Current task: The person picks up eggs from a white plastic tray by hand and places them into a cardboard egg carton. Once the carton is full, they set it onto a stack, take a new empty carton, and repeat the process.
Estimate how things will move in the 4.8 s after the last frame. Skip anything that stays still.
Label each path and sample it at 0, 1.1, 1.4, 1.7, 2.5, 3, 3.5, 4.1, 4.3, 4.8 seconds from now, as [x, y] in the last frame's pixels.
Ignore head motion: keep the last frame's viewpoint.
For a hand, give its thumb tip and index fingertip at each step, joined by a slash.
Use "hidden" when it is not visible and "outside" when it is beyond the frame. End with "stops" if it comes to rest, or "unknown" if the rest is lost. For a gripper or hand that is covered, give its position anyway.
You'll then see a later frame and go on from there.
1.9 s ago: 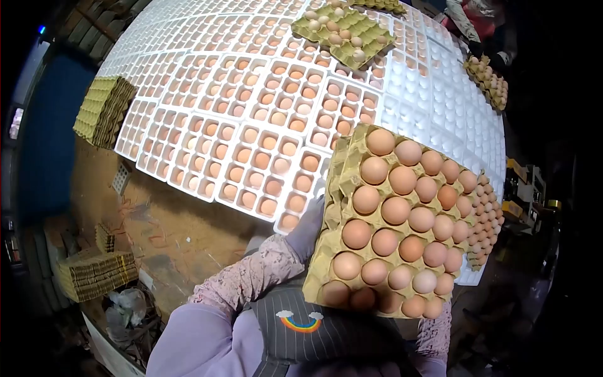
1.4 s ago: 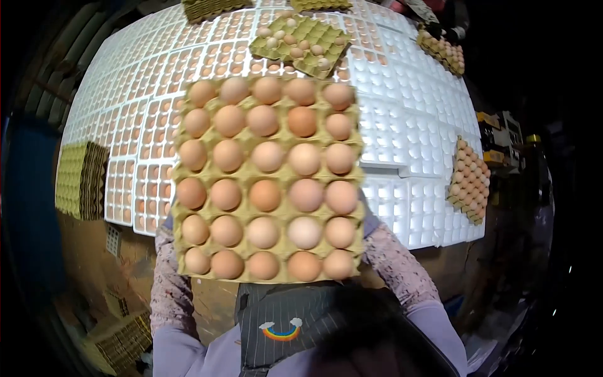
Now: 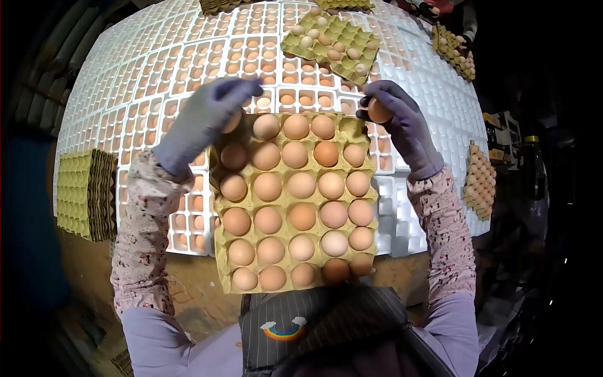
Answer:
handful of brown eggs: [231, 120] [254, 212] [409, 277] [374, 240] [375, 209] hidden hidden hidden hidden hidden
handful of brown eggs: [380, 109] [401, 145] [417, 208] [399, 208] [391, 213] hidden hidden hidden hidden hidden
handful of brown eggs: hidden hidden hidden hidden hidden hidden [220, 132] [240, 159] [263, 168] [405, 296]
handful of brown eggs: hidden hidden hidden hidden hidden hidden [329, 153] [304, 142] [384, 157] [411, 237]
left hand: [243, 96]/[250, 93] [213, 198]/[260, 178] [417, 292]/[414, 272] [381, 248]/[376, 234] [380, 210]/[368, 196] [366, 259]/[378, 234] [210, 131]/[222, 116] [257, 189]/[258, 159] [270, 193]/[270, 161] [411, 315]/[411, 285]
right hand: [368, 100]/[358, 96] [418, 135]/[391, 133] [415, 217]/[413, 204] [397, 220]/[399, 206] [385, 222]/[387, 214] [390, 181]/[389, 160] [337, 151]/[331, 131] [307, 150]/[304, 127] [405, 140]/[369, 147] [408, 246]/[407, 229]

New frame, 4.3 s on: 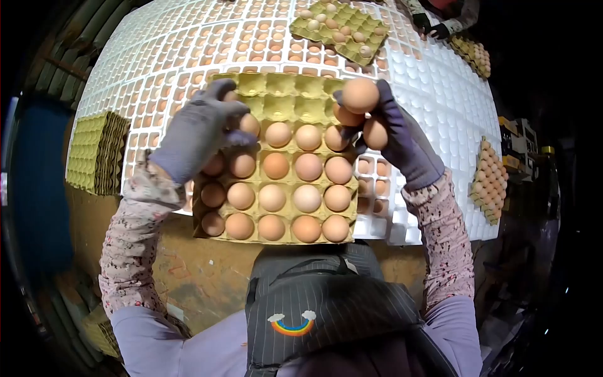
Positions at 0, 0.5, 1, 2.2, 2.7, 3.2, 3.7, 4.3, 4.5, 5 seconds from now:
handful of brown eggs: [239, 113] [383, 275] [397, 233] hidden hidden hidden hidden hidden hidden hidden
handful of brown eggs: [361, 110] [406, 221] [428, 236] hidden hidden hidden hidden hidden hidden hidden
handful of brown eggs: hidden hidden hidden [283, 136] [172, 152] [224, 140] [402, 239] [408, 187] hidden hidden
handful of brown eggs: hidden hidden hidden [338, 138] [313, 124] [352, 151] [450, 188] [435, 190] [422, 187] hidden
left hand: [243, 136]/[248, 108] [389, 301]/[393, 263] [403, 243]/[406, 228] [281, 150]/[291, 120] [185, 131]/[195, 119] [224, 169]/[235, 145] [401, 256]/[403, 219] [416, 186]/[415, 170] [418, 165]/[418, 148] [321, 214]/[324, 187]
right hand: [380, 91]/[346, 101] [402, 230]/[402, 212] [419, 241]/[421, 229] [342, 146]/[338, 118] [319, 129]/[317, 116] [350, 169]/[352, 147] [455, 185]/[445, 185] [427, 193]/[427, 179] [414, 187]/[419, 170] [366, 187]/[360, 171]

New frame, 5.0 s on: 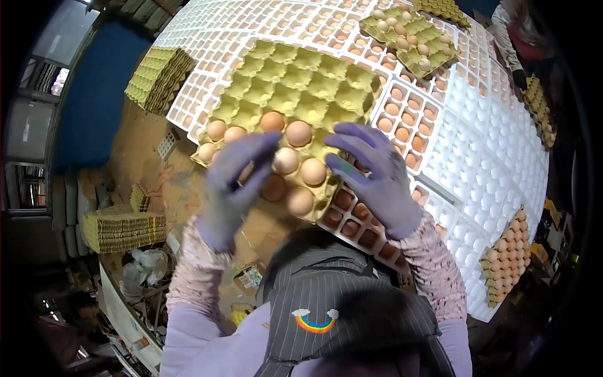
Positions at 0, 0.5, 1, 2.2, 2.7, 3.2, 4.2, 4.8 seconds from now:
handful of brown eggs: hidden [192, 101] [207, 124] [437, 203] [445, 153] hidden hidden hidden
handful of brown eggs: hidden [307, 170] [289, 153] [454, 214] [455, 176] [438, 164] hidden hidden
handful of brown eggs: hidden hidden hidden hidden hidden hidden [177, 152] [235, 160]
handful of brown and pale eggs: hidden hidden hidden hidden hidden hidden [269, 184] [299, 140]
left hand: [276, 168]/[285, 143] [204, 93]/[219, 88] [204, 129]/[212, 108] [435, 214]/[438, 201] [455, 157]/[456, 139] [418, 225]/[430, 204] [189, 152]/[195, 137] [232, 179]/[236, 163]
right hand: [337, 167]/[334, 147] [306, 179]/[325, 164] [282, 169]/[293, 144] [450, 221]/[457, 208] [450, 175]/[458, 159] [433, 170]/[439, 162] [261, 194]/[281, 167] [300, 128]/[295, 126]

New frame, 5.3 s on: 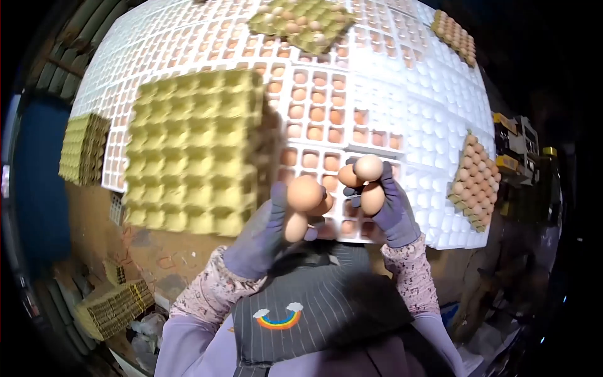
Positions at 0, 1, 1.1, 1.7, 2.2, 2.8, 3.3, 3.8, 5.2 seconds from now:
green cardboard egg tray: [190, 151] [190, 151] [190, 151] [190, 151] [129, 127] [129, 158] stops
handful of brown eggs: [306, 205] [363, 81] hidden hidden hidden hidden hidden hidden hidden
handful of brown and pale eggs: [364, 180] [384, 94] hidden hidden hidden hidden hidden hidden hidden
handful of brown eggs: hidden hidden hidden hidden hidden [151, 101] [154, 115] [151, 133] [363, 45]
handful of brown eggs: hidden hidden hidden hidden hidden [169, 93] [169, 112] [169, 121] [386, 54]
left hand: [274, 184]/[317, 192] [372, 74]/[366, 59] [370, 75]/[363, 59] [156, 178]/[125, 158] [104, 190]/[98, 183] [145, 108]/[148, 93] [152, 114]/[154, 104] [149, 147]/[153, 129] [370, 49]/[365, 39]
right hand: [384, 166]/[356, 167] [379, 93]/[377, 79] [383, 96]/[381, 81] [311, 152]/[312, 113] [189, 177]/[201, 116] [169, 97]/[168, 85] [169, 116]/[179, 105] [172, 138]/[174, 125] [381, 54]/[380, 45]

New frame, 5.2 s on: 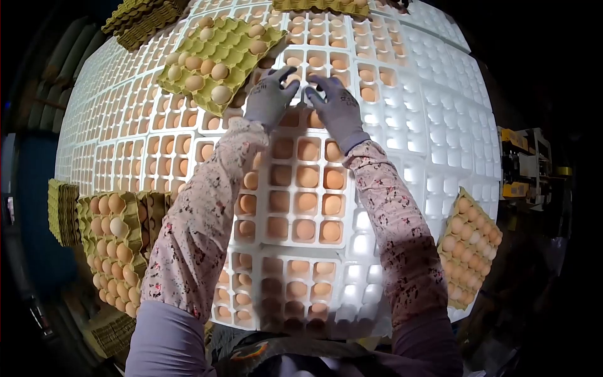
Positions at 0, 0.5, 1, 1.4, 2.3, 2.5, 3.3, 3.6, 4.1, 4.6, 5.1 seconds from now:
handful of brown eggs: hidden hidden [75, 226] [74, 203] [88, 228] [115, 220] [344, 116] [380, 97] hidden hidden hidden
handful of brown and pale eggs: hidden hidden [107, 208] [107, 204] [157, 258] [210, 260] [387, 101] [401, 111] hidden hidden hidden
left hand: [298, 88]/[292, 71] [277, 205]/[266, 173] [78, 235]/[75, 217] [72, 209]/[78, 196] [76, 224]/[99, 217] [88, 208]/[130, 204] [347, 120]/[348, 102] [391, 105]/[384, 87] [356, 188]/[349, 154] [143, 317]/[130, 302] [73, 249]/[75, 238]
right hand: [309, 95]/[309, 79] [280, 115]/[279, 94] [105, 213]/[105, 194] [103, 215]/[111, 192] [153, 248]/[153, 237] [215, 250]/[208, 243] [377, 117]/[380, 99] [394, 114]/[397, 99] [406, 121]/[406, 102] [137, 274]/[127, 252] [94, 257]/[101, 243]

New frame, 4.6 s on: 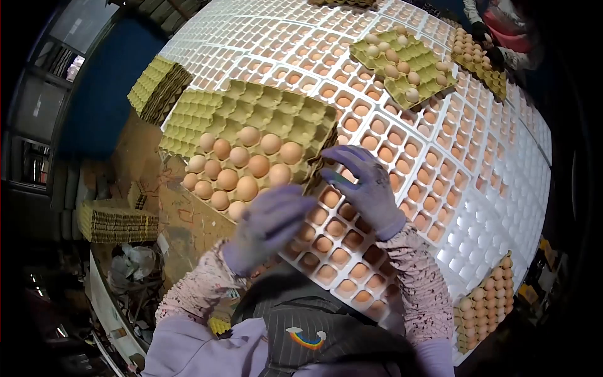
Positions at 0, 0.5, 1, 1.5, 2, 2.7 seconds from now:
handful of brown eggs: hidden [225, 113] [193, 127] [213, 138] [462, 206] [476, 204]
handful of brown eggs: hidden [262, 141] [278, 165] [337, 200] [472, 251] [494, 218]
left hand: [297, 220]/[310, 196] [216, 112]/[227, 105] [196, 135]/[202, 122] [210, 136]/[225, 136] [465, 221]/[463, 202] [478, 211]/[481, 194]
right hand: [327, 176]/[328, 152] [264, 133]/[277, 127] [269, 172]/[285, 156] [364, 189]/[334, 177] [476, 247]/[476, 240] [490, 216]/[493, 205]

